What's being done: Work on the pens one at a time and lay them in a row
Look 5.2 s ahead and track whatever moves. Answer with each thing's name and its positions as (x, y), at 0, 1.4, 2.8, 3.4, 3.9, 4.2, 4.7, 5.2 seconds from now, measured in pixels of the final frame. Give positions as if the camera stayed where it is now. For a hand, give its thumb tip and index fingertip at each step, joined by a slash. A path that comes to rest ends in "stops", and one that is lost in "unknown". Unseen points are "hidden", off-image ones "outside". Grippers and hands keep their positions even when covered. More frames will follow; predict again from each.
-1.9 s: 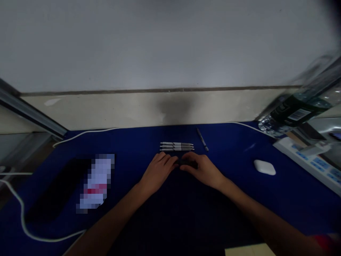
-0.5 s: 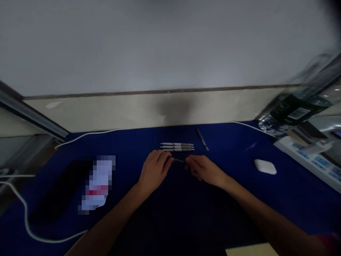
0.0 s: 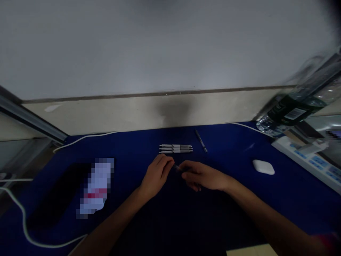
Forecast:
dark gray click pen: (178, 169) (204, 156) (204, 155) stops
left hand: (172, 160)/(173, 164) (178, 167)/(175, 174) (179, 168)/(177, 171) stops
right hand: (179, 177)/(177, 176) (213, 130)/(213, 153) (212, 135)/(214, 151) (213, 134)/(215, 150) (214, 134)/(216, 150) stops

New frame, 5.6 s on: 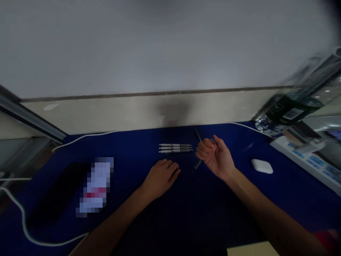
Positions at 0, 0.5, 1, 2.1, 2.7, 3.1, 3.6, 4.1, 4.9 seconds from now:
dark gray click pen: (204, 155) (202, 155) (202, 154) (201, 127) (214, 129) (204, 138) (203, 139) (200, 137) (201, 136)
left hand: (179, 169)/(177, 172) (179, 169)/(178, 171) (179, 169)/(177, 171) (179, 169)/(177, 171) (179, 169)/(177, 172) (179, 169)/(177, 172) (179, 168)/(177, 172) (179, 169)/(177, 171) (168, 157)/(169, 158)
right hand: (212, 132)/(215, 147) (211, 134)/(215, 148) (210, 131)/(211, 147) (206, 133)/(207, 134) (210, 137)/(210, 139) (208, 142)/(208, 144) (206, 142)/(206, 146) (200, 145)/(203, 146) (197, 145)/(198, 143)

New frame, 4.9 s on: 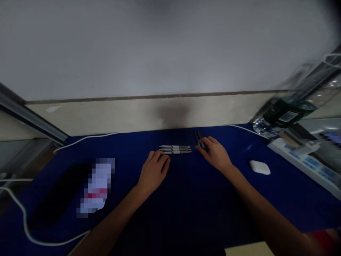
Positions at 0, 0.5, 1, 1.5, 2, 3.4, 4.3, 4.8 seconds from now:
white click pen with gray grip: (176, 152) (177, 157) (177, 164) (179, 166) (177, 164) (177, 164) (164, 162) (164, 161)
left hand: (168, 159)/(169, 159) (168, 159)/(170, 152) (174, 164)/(173, 162) (170, 167)/(177, 165) (174, 165)/(175, 163) (175, 165)/(174, 165) (170, 159)/(168, 164) (170, 159)/(169, 163)
right hand: (197, 147)/(197, 145) (189, 157)/(184, 156) (183, 164)/(181, 164) (180, 168)/(179, 175) (179, 165)/(178, 168) (180, 164)/(178, 164) (193, 145)/(194, 146) (190, 152)/(191, 150)

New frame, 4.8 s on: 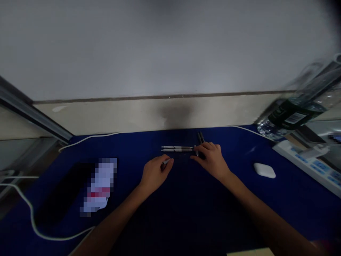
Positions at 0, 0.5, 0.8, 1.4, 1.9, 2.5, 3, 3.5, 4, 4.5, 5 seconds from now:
white click pen with gray grip: (166, 162) (168, 165) (165, 161) (166, 162) (166, 162) (167, 162) (167, 163) (167, 163) (173, 170) (171, 166) (171, 165)
left hand: (172, 159)/(170, 164) (174, 163)/(170, 167) (169, 160)/(168, 162) (168, 161)/(169, 162) (168, 160)/(169, 162) (169, 161)/(170, 162) (170, 162)/(171, 162) (170, 162)/(171, 162) (177, 167)/(175, 167) (175, 163)/(173, 164) (176, 164)/(173, 165)
right hand: (192, 153)/(193, 151) (184, 161)/(186, 170) (187, 155)/(188, 159) (187, 156)/(189, 164) (187, 157)/(188, 162) (186, 158)/(188, 164) (187, 156)/(190, 168) (186, 159)/(187, 165) (180, 168)/(184, 176) (200, 147)/(201, 154) (193, 155)/(194, 157)

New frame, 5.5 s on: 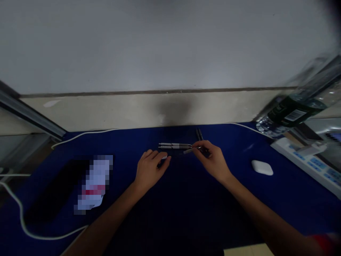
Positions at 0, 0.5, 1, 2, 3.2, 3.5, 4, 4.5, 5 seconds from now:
white click pen with gray grip: (164, 159) (166, 159) (176, 162) (177, 162) (178, 163) (178, 162) (176, 157) (178, 161) (201, 152)
gray pen grip section: (190, 151) (181, 155) hidden hidden hidden hidden hidden hidden hidden
left hand: (169, 156)/(167, 156) (170, 157)/(168, 157) (173, 163)/(173, 160) (174, 163)/(174, 160) (175, 163)/(174, 161) (174, 163)/(176, 161) (170, 157)/(170, 157) (174, 163)/(174, 155) (173, 162)/(174, 164)
right hand: (192, 148)/(191, 149) (184, 154)/(184, 154) (181, 158)/(184, 169) (179, 161)/(182, 164) (181, 158)/(187, 172) (179, 161)/(182, 169) (182, 156)/(185, 165) (181, 162)/(179, 168) (203, 136)/(195, 144)

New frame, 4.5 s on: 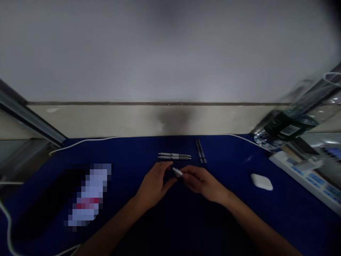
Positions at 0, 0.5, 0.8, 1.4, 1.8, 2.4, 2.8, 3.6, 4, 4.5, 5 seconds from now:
white click pen with gray grip: (178, 173) (201, 164) (200, 170) (199, 177) (199, 171) (200, 169) (199, 169) (201, 166) (202, 165) stops
left hand: (174, 175)/(174, 166) (173, 173)/(174, 175) (173, 174)/(175, 175) (172, 173)/(176, 176) (172, 173)/(176, 176) (171, 172)/(176, 174) (171, 172)/(175, 175) (175, 177)/(166, 188) stops
right hand: (181, 174)/(179, 180) (203, 148)/(195, 155) (198, 152)/(193, 156) (195, 156)/(199, 162) (206, 148)/(200, 163) (208, 148)/(211, 164) (209, 147)/(211, 162) (211, 145)/(214, 161) (212, 144)/(214, 160) stops

